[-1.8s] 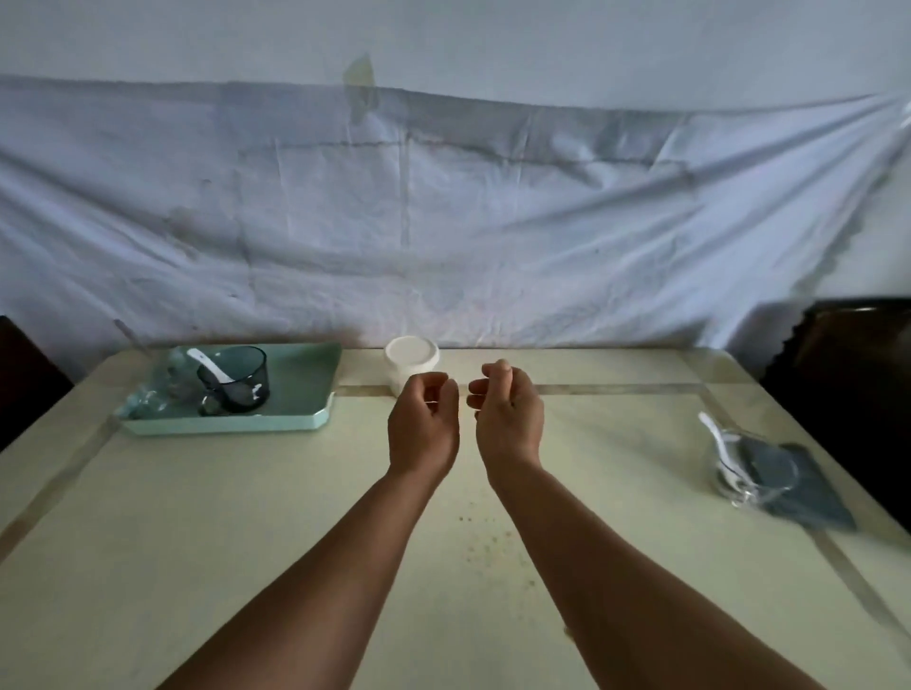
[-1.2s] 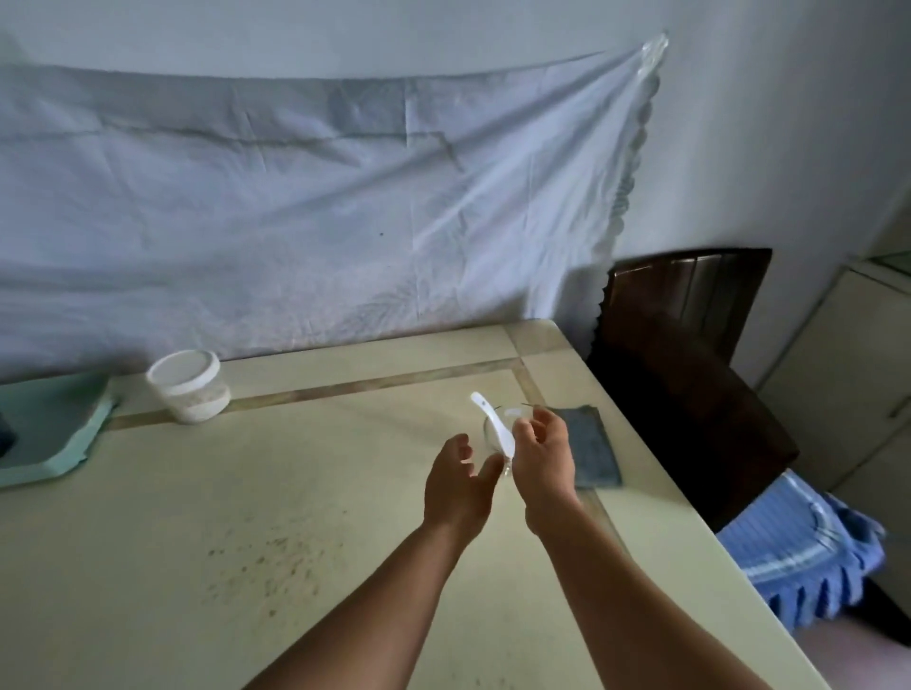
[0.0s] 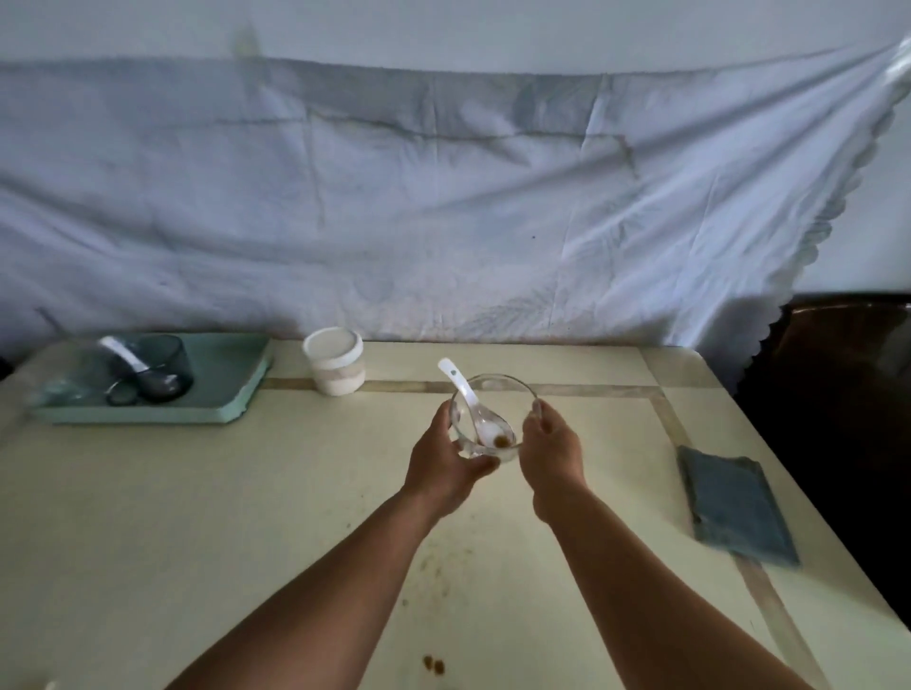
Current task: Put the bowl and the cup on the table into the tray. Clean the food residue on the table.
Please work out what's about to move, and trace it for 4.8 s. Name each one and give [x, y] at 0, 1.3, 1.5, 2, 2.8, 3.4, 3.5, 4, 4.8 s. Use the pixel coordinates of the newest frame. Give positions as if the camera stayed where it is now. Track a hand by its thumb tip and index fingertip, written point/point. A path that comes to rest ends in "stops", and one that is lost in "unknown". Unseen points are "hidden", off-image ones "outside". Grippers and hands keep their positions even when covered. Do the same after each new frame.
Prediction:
clear glass cup with white spoon: [494, 417] [173, 359] [187, 364] [197, 365] [199, 375] stops
left hand: [502, 461]/[468, 397] [170, 378]/[151, 356] [183, 381]/[166, 363] [196, 383]/[173, 375] outside outside outside outside outside
right hand: [536, 412]/[517, 411] [193, 350]/[210, 338] [205, 361]/[221, 349] [206, 365]/[230, 350] [57, 459]/[56, 464] outside/[13, 671] outside/[18, 663] outside outside

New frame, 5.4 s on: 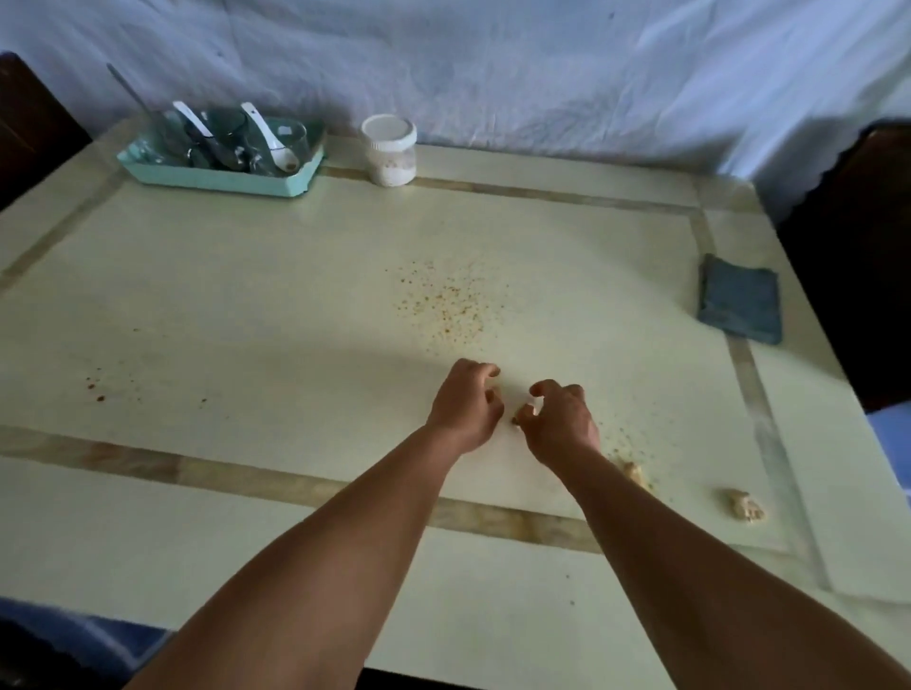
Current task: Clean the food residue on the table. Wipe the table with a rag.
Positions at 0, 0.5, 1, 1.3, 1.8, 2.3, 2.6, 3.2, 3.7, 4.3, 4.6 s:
left hand: [499, 392]/[495, 368] [499, 393]/[503, 393] [635, 420]/[629, 427] [631, 462]/[628, 450] [626, 482]/[637, 457] [699, 495]/[681, 493] outside outside outside [808, 323]/[784, 314] [733, 304]/[711, 298]
right hand: [524, 404]/[534, 387] [529, 409]/[533, 408] [695, 422]/[676, 421] [735, 501]/[742, 479] [745, 511]/[754, 504] [760, 518]/[766, 531] outside outside outside [828, 334]/[829, 315] [743, 323]/[741, 304]

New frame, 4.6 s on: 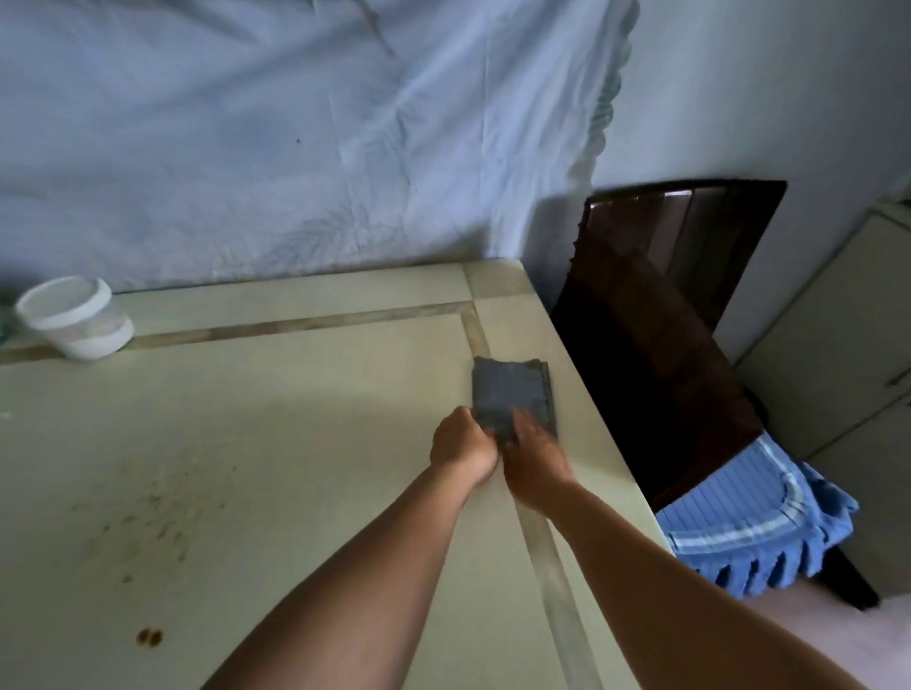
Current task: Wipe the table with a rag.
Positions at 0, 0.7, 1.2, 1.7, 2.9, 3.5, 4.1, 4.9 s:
gray-blue folded rag: [512, 397] [411, 442] outside outside outside outside outside outside
left hand: [488, 422]/[472, 414] [418, 456]/[430, 458] outside unknown
right hand: [506, 438]/[507, 410] [424, 459]/[416, 457] outside outside outside outside outside outside

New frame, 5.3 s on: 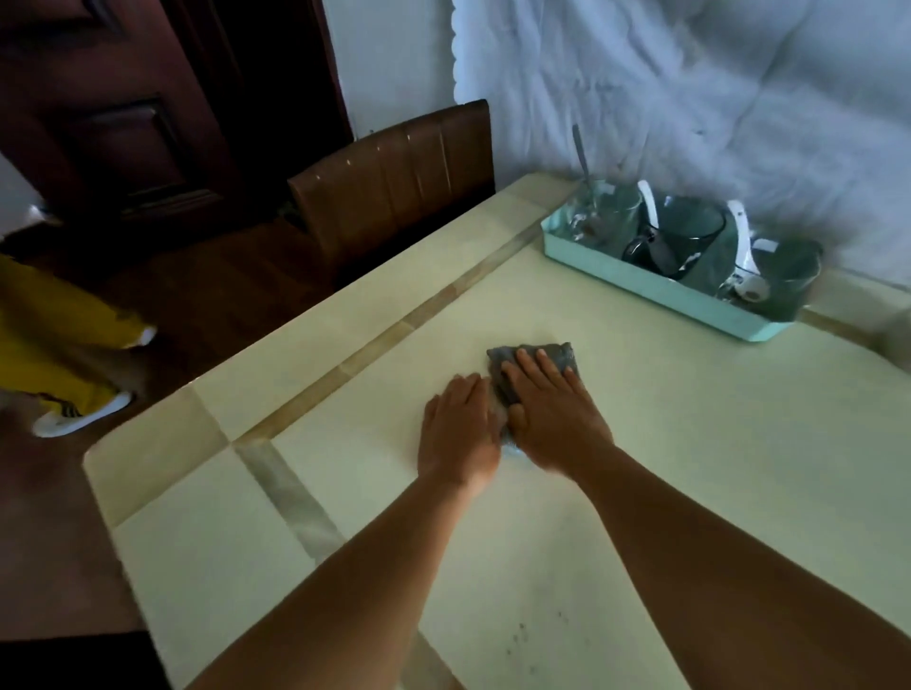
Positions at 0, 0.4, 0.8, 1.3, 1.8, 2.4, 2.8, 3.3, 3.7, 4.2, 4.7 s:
gray-blue folded rag: [531, 384] [611, 350] [547, 484] outside [625, 605] [632, 375] [505, 334] [609, 320] [538, 335] [656, 358] [443, 405]
left hand: [489, 401]/[483, 364] [491, 387]/[491, 368] [459, 459]/[464, 436] [377, 674]/[402, 656] [508, 556]/[512, 508] [478, 372]/[473, 341] [464, 341]/[463, 323] [456, 341]/[457, 320] [456, 343]/[455, 322] [459, 342]/[460, 333] [336, 450]/[339, 407]
right hand: [509, 397]/[506, 349] [592, 354]/[590, 322] [528, 503]/[518, 433] outside/[383, 683] [609, 640]/[585, 519] [593, 370]/[612, 332] [484, 334]/[485, 301] [582, 317]/[607, 290] [506, 332]/[524, 298] [623, 359]/[649, 324] [409, 412]/[416, 364]

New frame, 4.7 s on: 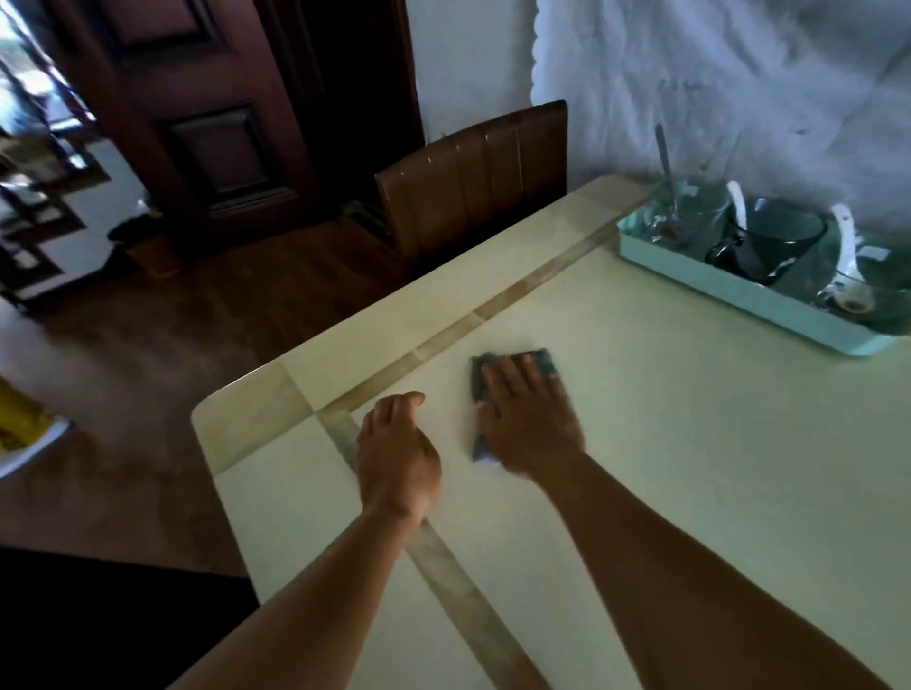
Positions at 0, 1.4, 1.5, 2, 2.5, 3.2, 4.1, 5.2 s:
gray-blue folded rag: [512, 394] outside outside [903, 666] outside outside outside outside
left hand: [411, 426]/[414, 387] outside outside [854, 649]/[810, 577] outside outside outside outside
right hand: [480, 397]/[487, 353] outside outside [859, 683]/[838, 579] outside outside outside outside

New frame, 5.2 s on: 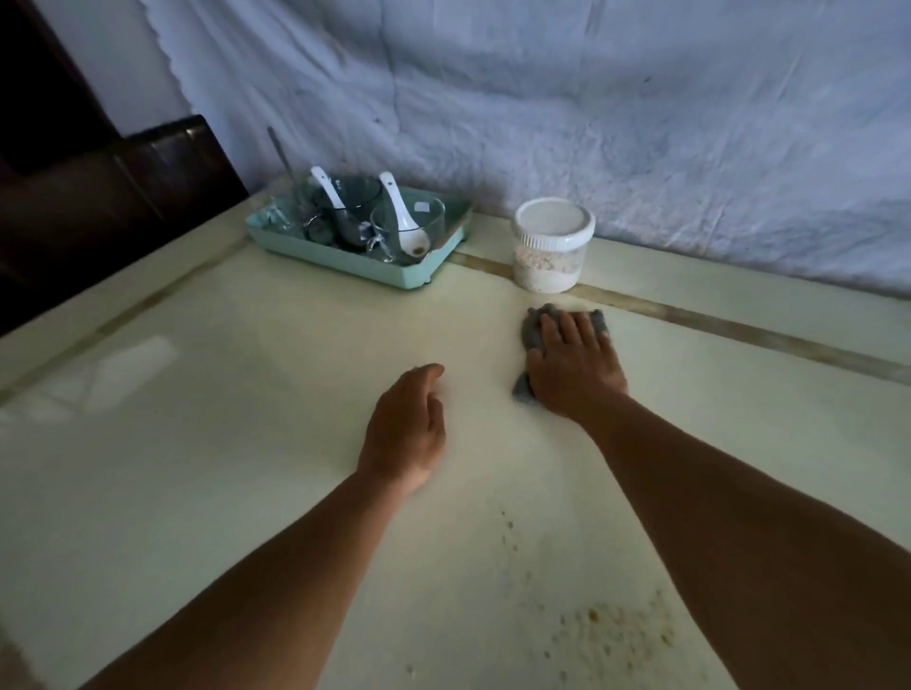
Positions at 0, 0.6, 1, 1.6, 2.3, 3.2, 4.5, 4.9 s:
gray-blue folded rag: [559, 344] [569, 335] [431, 525] outside outside outside outside [628, 557]
left hand: [429, 393]/[434, 367] [428, 389]/[436, 362] [382, 461]/[411, 436] outside outside/[342, 613] outside outside [574, 569]/[565, 525]
right hand: [535, 347]/[545, 310] [544, 345]/[549, 307] [400, 557]/[386, 465] outside outside/[342, 626] outside outside [625, 557]/[599, 487]

